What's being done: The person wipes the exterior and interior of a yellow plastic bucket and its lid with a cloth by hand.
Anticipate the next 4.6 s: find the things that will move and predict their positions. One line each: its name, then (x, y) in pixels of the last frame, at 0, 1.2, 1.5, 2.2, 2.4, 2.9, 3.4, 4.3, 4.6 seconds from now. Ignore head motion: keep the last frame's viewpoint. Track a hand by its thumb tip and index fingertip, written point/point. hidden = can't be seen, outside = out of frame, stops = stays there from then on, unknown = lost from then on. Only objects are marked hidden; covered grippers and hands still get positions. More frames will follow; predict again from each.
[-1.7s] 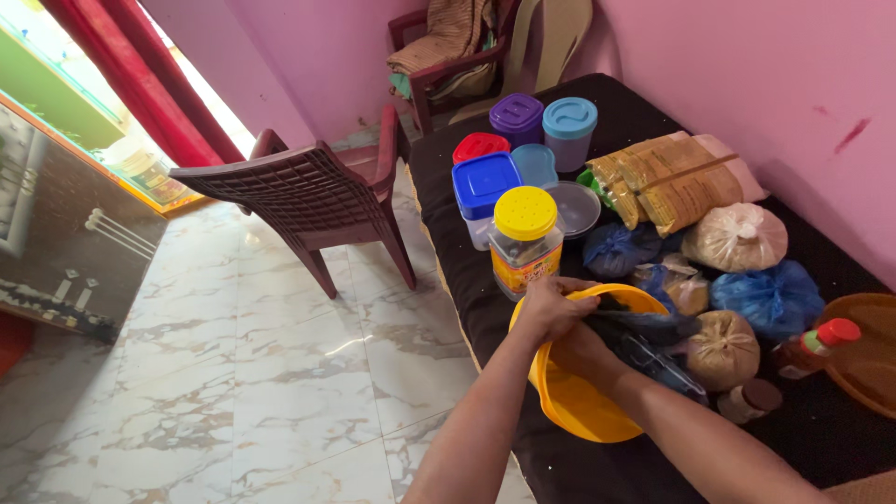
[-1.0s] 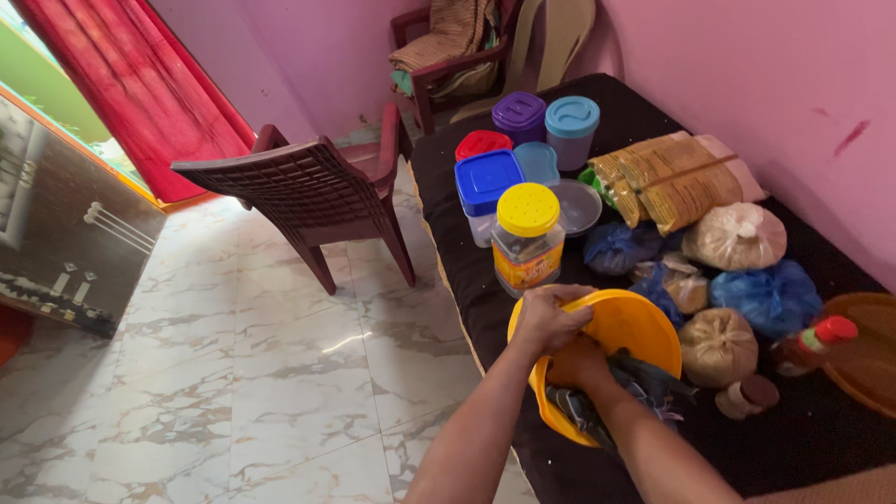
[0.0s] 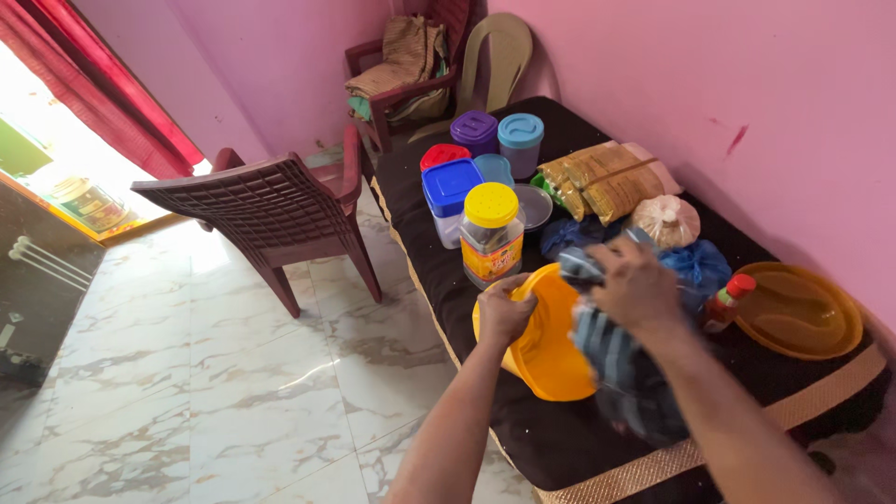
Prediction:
yellow plastic bucket: (546, 333) (544, 347) (551, 362) (542, 359) (540, 342) (538, 350) (538, 321) (571, 334) (564, 327)
blue striped cloth: (619, 350) (594, 353) (594, 340) (584, 334) (589, 341) (579, 339) (584, 359) (562, 402) (538, 369)
left hand: (533, 290)/(526, 275) (537, 325)/(540, 294) (554, 312)/(541, 273) (534, 307)/(526, 293) (526, 303)/(525, 278) (524, 297)/(522, 270) (490, 299)/(489, 277) (568, 287)/(563, 271) (554, 274)/(549, 266)
right hand: (599, 288)/(590, 255) (594, 298)/(609, 265) (564, 291)/(555, 277) (544, 302)/(539, 273) (569, 282)/(574, 251) (546, 283)/(549, 258) (600, 331)/(617, 322) (523, 355)/(523, 329) (530, 306)/(534, 291)

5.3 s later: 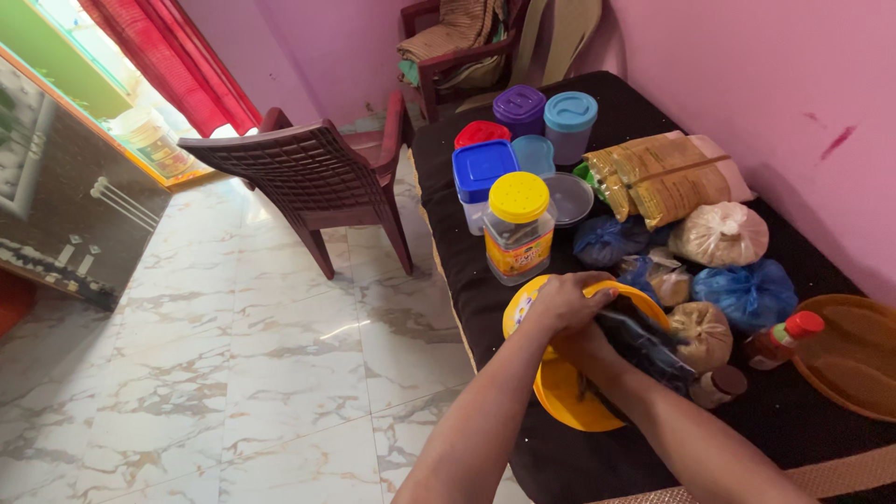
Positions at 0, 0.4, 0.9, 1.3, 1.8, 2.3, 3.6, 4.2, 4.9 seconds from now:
yellow plastic bucket: (581, 356) (592, 344) (588, 346) (580, 353) (578, 337) (575, 350) (569, 361) (590, 351) (594, 364)
blue striped cloth: (641, 347) (600, 412) (632, 379) (635, 359) (599, 412) (811, 390) (696, 367) (635, 375) (619, 423)
left hand: (617, 291)/(610, 277) (614, 292)/(608, 277) (600, 288)/(591, 273) (592, 293)/(587, 275) (565, 282)/(558, 269) (570, 290)/(571, 274) (574, 281)/(572, 278) (620, 302)/(607, 279) (612, 314)/(615, 288)
right hand: (541, 324)/(540, 303) (542, 359)/(533, 342) (535, 333)/(522, 314) (554, 323)/(553, 297) (540, 366)/(523, 350) (664, 361)/(667, 344) (582, 347)/(577, 333) (531, 342)/(521, 330) (559, 378)/(543, 362)

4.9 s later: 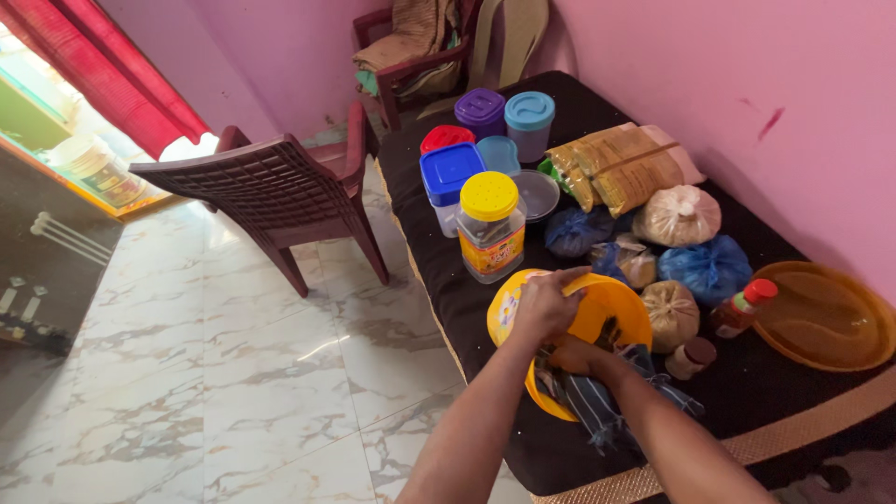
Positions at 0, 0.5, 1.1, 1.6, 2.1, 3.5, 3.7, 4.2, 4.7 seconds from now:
yellow plastic bucket: (577, 339) (535, 316) (531, 317) (556, 328) (530, 331) (515, 332) (516, 346) (511, 327) (523, 347)
blue striped cloth: (605, 395) (679, 451) (701, 397) (690, 333) (577, 360) (552, 333) (555, 340) (552, 330) (561, 344)
left hand: (588, 289)/(587, 265) (486, 279)/(479, 261) (564, 341)/(545, 306) (521, 305)/(494, 286) (490, 293)/(499, 301) (483, 298)/(491, 307) (479, 292)/(485, 301) (481, 295)/(489, 304) (483, 297)/(491, 306)
right hand: (545, 360)/(528, 347) (644, 388)/(616, 393) (702, 349)/(675, 323) (673, 300)/(664, 261) (513, 349)/(516, 305) (507, 261)/(509, 248) (499, 295)/(496, 269) (508, 260)/(508, 243) (502, 316)/(496, 283)

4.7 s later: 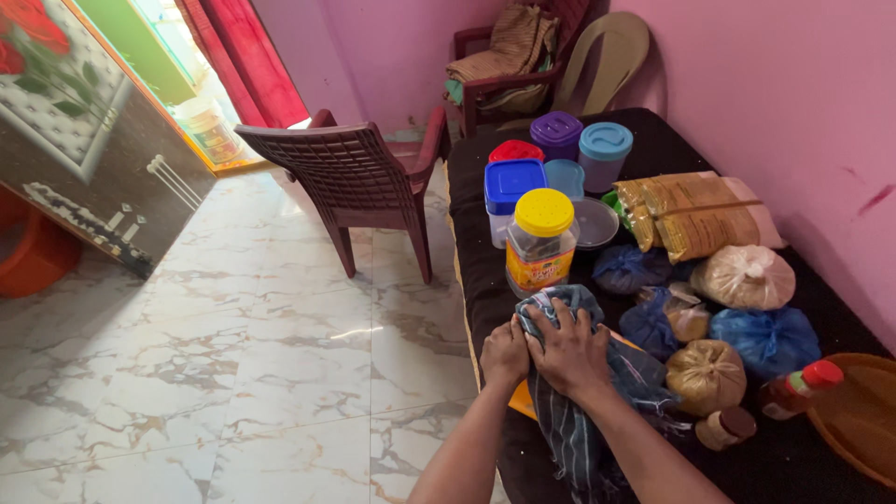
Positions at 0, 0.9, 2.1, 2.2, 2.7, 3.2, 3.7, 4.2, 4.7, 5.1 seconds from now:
yellow plastic bucket: (543, 378) (553, 363) (542, 363) (538, 362) (546, 363) (537, 371) (560, 362) (546, 365) (540, 371) (538, 367)
blue striped cloth: (582, 385) (588, 397) (580, 406) (584, 407) (571, 397) (586, 408) (590, 415) (579, 403) (585, 389) (578, 392)
left hand: (515, 317)/(521, 328) (518, 314)/(524, 330) (513, 331)/(518, 349) (514, 330)/(519, 351) (518, 320)/(526, 338) (509, 351)/(519, 364) (527, 320)/(536, 336) (525, 305)/(536, 320) (527, 310)/(526, 323) (529, 310)/(530, 326)
right hand: (529, 340)/(531, 306) (533, 362)/(547, 322) (569, 321)/(592, 306) (557, 322)/(577, 303) (530, 342)/(540, 305) (546, 329)/(562, 299) (585, 343)/(602, 309) (534, 357)/(538, 318) (543, 344)/(543, 304) (565, 312)/(568, 289)

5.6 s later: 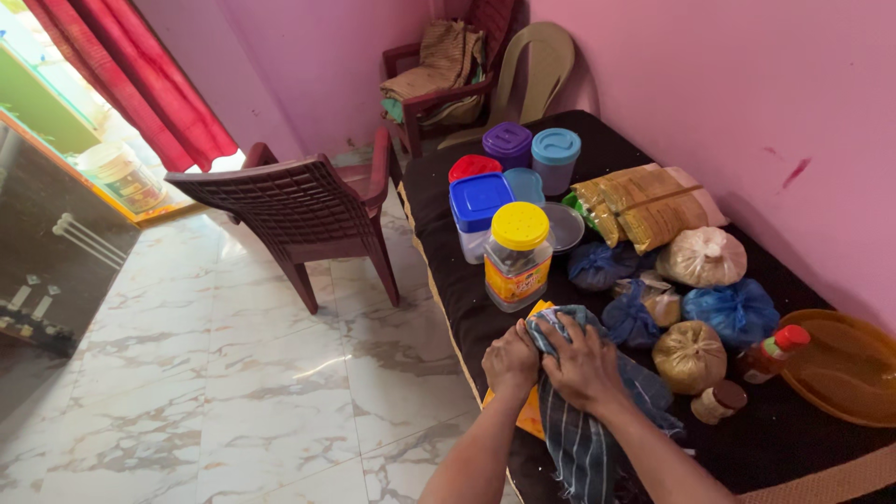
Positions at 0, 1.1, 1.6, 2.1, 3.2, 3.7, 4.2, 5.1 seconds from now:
yellow plastic bucket: (540, 378) (562, 374) (557, 374) (551, 378) (553, 392) (547, 384) (538, 385) (535, 378)
blue striped cloth: (588, 399) (614, 428) (610, 430) (617, 393) (613, 421) (618, 418) (607, 397) (596, 383)
left hand: (521, 322)/(523, 339) (524, 315)/(523, 333) (521, 315)/(522, 332) (518, 316)/(518, 336) (501, 361)/(509, 365) (509, 335)/(512, 343) (506, 334)/(515, 348) (508, 328)/(517, 342)
right hand: (547, 360)/(541, 320) (615, 338)/(632, 328) (581, 360)/(597, 334) (541, 382)/(556, 343) (582, 352)/(593, 330) (578, 371)/(573, 331) (539, 405)/(530, 360) (530, 366)/(520, 325)

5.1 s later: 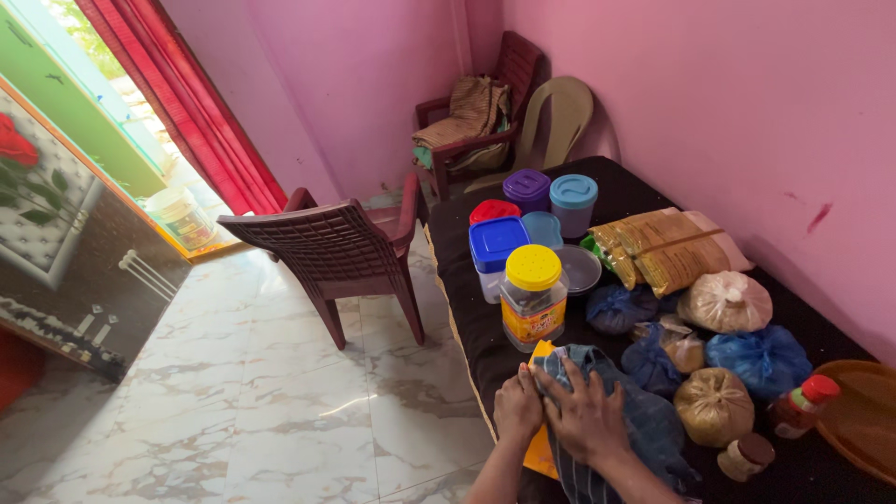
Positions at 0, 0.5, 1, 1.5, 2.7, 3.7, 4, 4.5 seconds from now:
yellow plastic bucket: (552, 417) (554, 411) (546, 420) (552, 427) (572, 427) (574, 451) (563, 458) (566, 446)
blue striped cloth: (613, 423) (603, 424) (603, 427) (609, 437) (623, 492) (637, 460) (625, 433) (631, 429)
left hand: (524, 365)/(533, 379) (526, 362)/(532, 376) (524, 362)/(532, 376) (525, 361)/(530, 377) (544, 382)/(530, 399) (539, 359)/(542, 369) (516, 365)/(520, 385) (511, 371)/(516, 389)
right hand: (546, 404)/(536, 362) (558, 355)/(553, 328) (550, 380)/(538, 346) (546, 390)/(537, 355) (613, 403)/(615, 377) (603, 389)/(613, 339) (545, 421)/(543, 373) (573, 372)/(581, 345)

